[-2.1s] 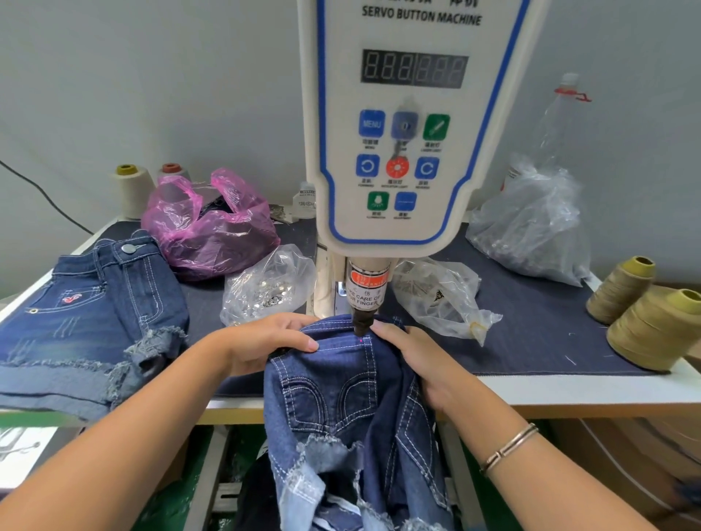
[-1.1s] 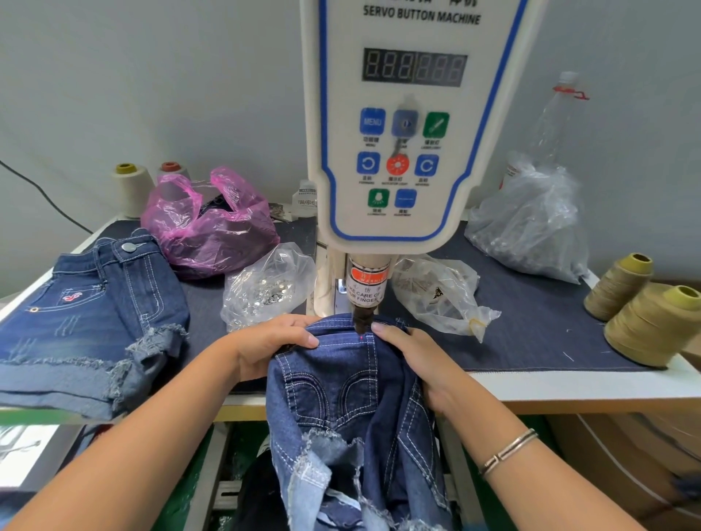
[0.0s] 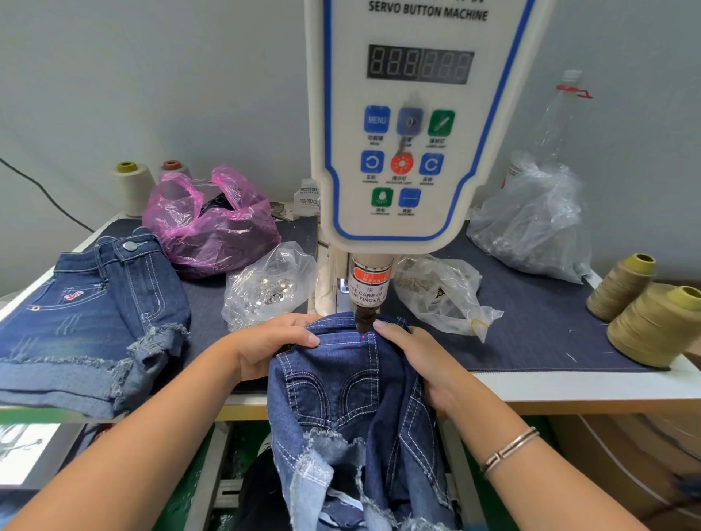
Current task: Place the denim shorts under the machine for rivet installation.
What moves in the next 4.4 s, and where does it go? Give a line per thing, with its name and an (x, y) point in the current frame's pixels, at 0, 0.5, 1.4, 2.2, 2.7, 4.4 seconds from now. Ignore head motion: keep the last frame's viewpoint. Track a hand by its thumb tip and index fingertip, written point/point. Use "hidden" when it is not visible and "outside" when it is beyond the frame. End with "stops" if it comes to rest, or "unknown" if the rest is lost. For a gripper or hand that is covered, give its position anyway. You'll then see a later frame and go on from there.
dark blue denim shorts with paper tags: (354, 418) (354, 418) (355, 418) (354, 418) (352, 418) (86, 337)
left hand: (325, 349)/(346, 338) (325, 349)/(345, 338) (324, 351)/(346, 337) (325, 351)/(346, 337) (326, 355)/(351, 340) (95, 189)/(117, 156)
right hand: (369, 322)/(360, 333) (369, 321)/(360, 332) (369, 323)/(360, 330) (369, 320)/(360, 332) (375, 316)/(361, 334) (136, 423)/(130, 323)

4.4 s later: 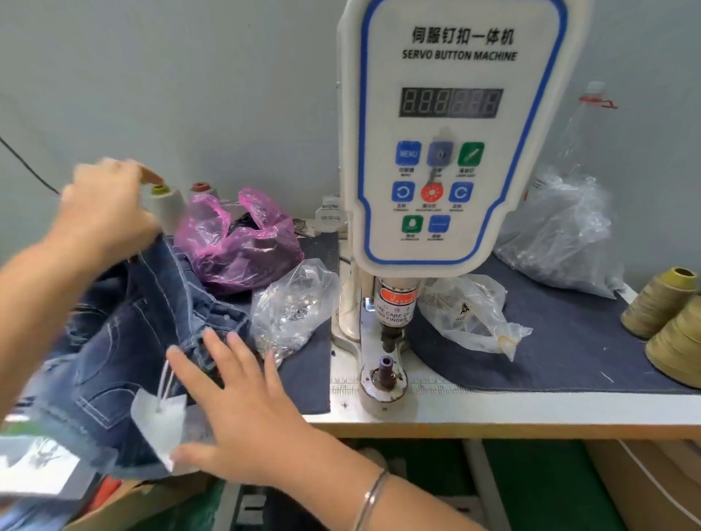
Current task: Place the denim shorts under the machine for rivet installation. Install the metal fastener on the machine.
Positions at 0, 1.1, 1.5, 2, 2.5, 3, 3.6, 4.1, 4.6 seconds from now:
small silver rivet tack: hidden hidden hidden (353, 339) (381, 354) (387, 355) stops
left hand: (137, 215)/(156, 184) (299, 310)/(305, 311) (300, 307)/(299, 311) (351, 333)/(356, 338) (382, 346)/(381, 375) (383, 350)/(391, 370) (347, 345)/(364, 352) (346, 345)/(360, 351) (343, 343)/(358, 350)
right hand: (172, 440)/(168, 342) (445, 349)/(439, 362) (445, 349)/(439, 360) (449, 348)/(442, 356) (392, 360)/(395, 353) (385, 364)/(387, 361) (386, 358)/(391, 361) (390, 357)/(392, 363) (462, 310)/(466, 318)

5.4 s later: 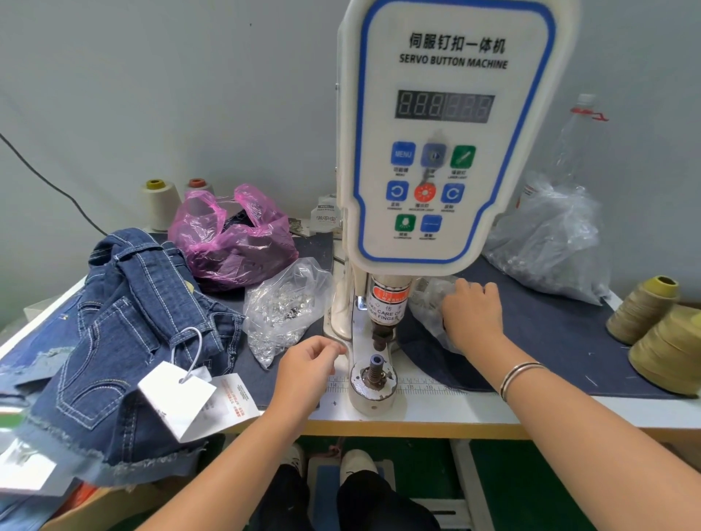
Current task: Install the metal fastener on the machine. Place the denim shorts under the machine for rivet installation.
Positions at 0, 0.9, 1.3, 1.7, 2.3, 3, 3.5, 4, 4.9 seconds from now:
dark blue denim shorts with paper tags: (126, 348) (126, 348) (126, 348) (126, 348) (126, 348) (126, 348) (126, 348) (126, 348) (144, 338)
small brass rivet cap: hidden hidden hidden hidden (397, 357) (382, 348) (383, 348) (383, 349) hidden
left hand: (335, 343)/(350, 349) (335, 344)/(348, 353) (336, 343)/(348, 352) (336, 345)/(348, 353) (336, 345)/(348, 353) (338, 344)/(349, 354) (339, 345)/(351, 355) (344, 350)/(353, 363) (229, 302)/(244, 278)
right hand: (455, 318)/(452, 307) (455, 319)/(448, 313) (448, 306)/(449, 306) (455, 320)/(460, 318) (395, 360)/(405, 386) (378, 346)/(374, 354) (380, 351)/(369, 354) (379, 364)/(364, 353) (231, 383)/(267, 308)

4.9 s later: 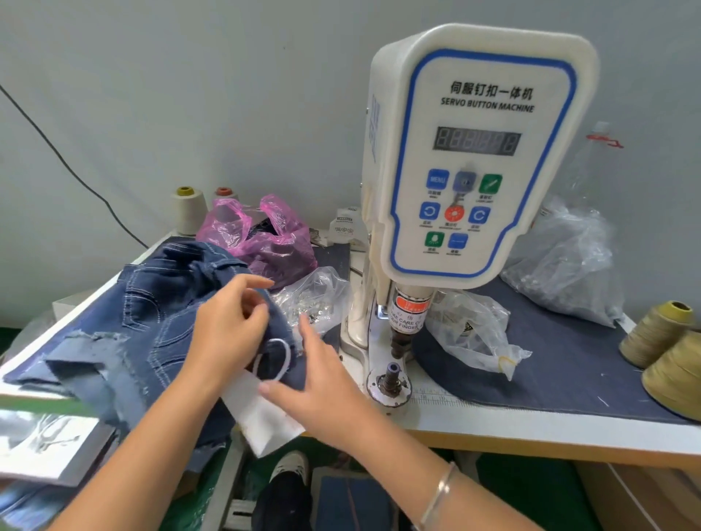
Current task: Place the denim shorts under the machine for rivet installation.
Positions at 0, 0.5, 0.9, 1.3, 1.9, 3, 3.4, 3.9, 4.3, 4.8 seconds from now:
dark blue denim shorts with paper tags: (181, 334) (209, 360) (239, 406) (314, 429) (342, 436) (350, 438) (358, 436) (361, 439) stops
left hand: (256, 304)/(272, 283) (234, 295)/(272, 257) (273, 308)/(288, 297) (257, 318)/(292, 289) (308, 340)/(327, 336) (370, 343)/(372, 350) (372, 357)/(373, 343) (378, 361)/(378, 342) stops
right hand: (258, 381)/(292, 312) (320, 335)/(319, 311) (322, 371)/(309, 343) (405, 410)/(379, 394) (439, 400)/(434, 402) (416, 388)/(405, 382) (419, 364)/(400, 350) (423, 370)/(399, 352) stops

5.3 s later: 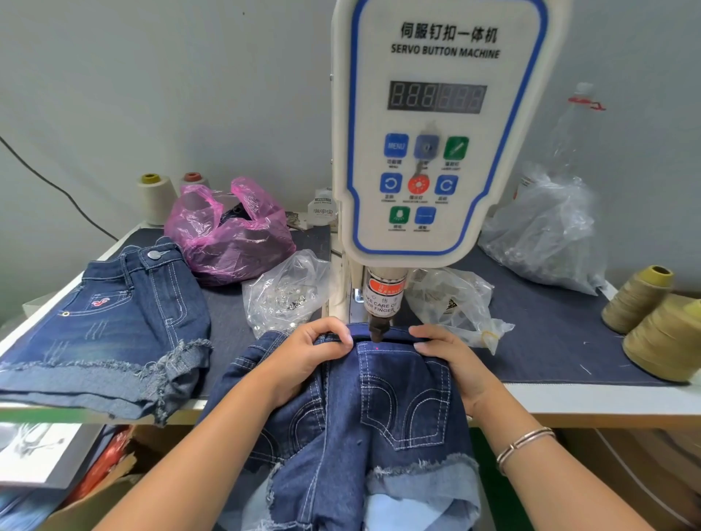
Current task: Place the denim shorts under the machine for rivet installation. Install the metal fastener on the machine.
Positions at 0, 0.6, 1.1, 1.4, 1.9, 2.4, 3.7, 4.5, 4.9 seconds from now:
dark blue denim shorts with paper tags: (345, 427) (347, 432) (347, 432) (349, 433) (349, 431) (349, 431) (335, 434) (104, 316) (127, 359)
left hand: (356, 349)/(350, 347) (353, 349)/(363, 344) (359, 348)/(366, 324) (359, 351)/(367, 318) (357, 351)/(364, 318) (356, 353)/(362, 317) (361, 353)/(369, 348) (92, 178)/(120, 178) (215, 285)/(227, 277)
right hand: (413, 350)/(406, 332) (404, 351)/(386, 330) (411, 349)/(387, 321) (413, 347)/(388, 319) (414, 345)/(390, 316) (415, 345)/(389, 316) (406, 367)/(412, 361) (452, 304)/(450, 309) (453, 303)/(451, 303)

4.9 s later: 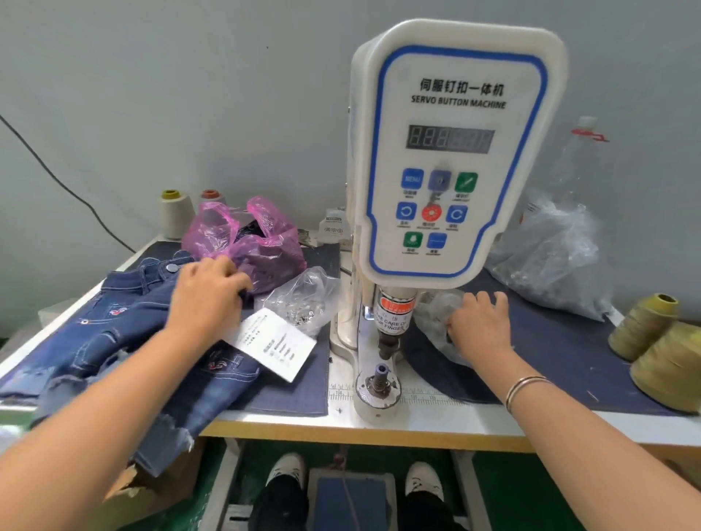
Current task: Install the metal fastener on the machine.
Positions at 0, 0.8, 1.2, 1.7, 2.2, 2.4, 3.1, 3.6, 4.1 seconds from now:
small brass rivet cap: hidden (415, 342) (385, 362) (386, 359) (387, 356) hidden hidden hidden hidden
left hand: (229, 299)/(241, 291) (331, 343)/(340, 333) (323, 340)/(334, 330) (321, 339)/(333, 329) (320, 340)/(335, 329) (314, 332)/(326, 318) (295, 309)/(303, 315) (293, 312)/(295, 318) (296, 318)/(298, 323)
right hand: (459, 324)/(458, 324) (410, 342)/(408, 347) (384, 365)/(387, 378) (385, 366)/(375, 365) (390, 366)/(378, 366) (405, 349)/(393, 348) (425, 349)/(412, 348) stops

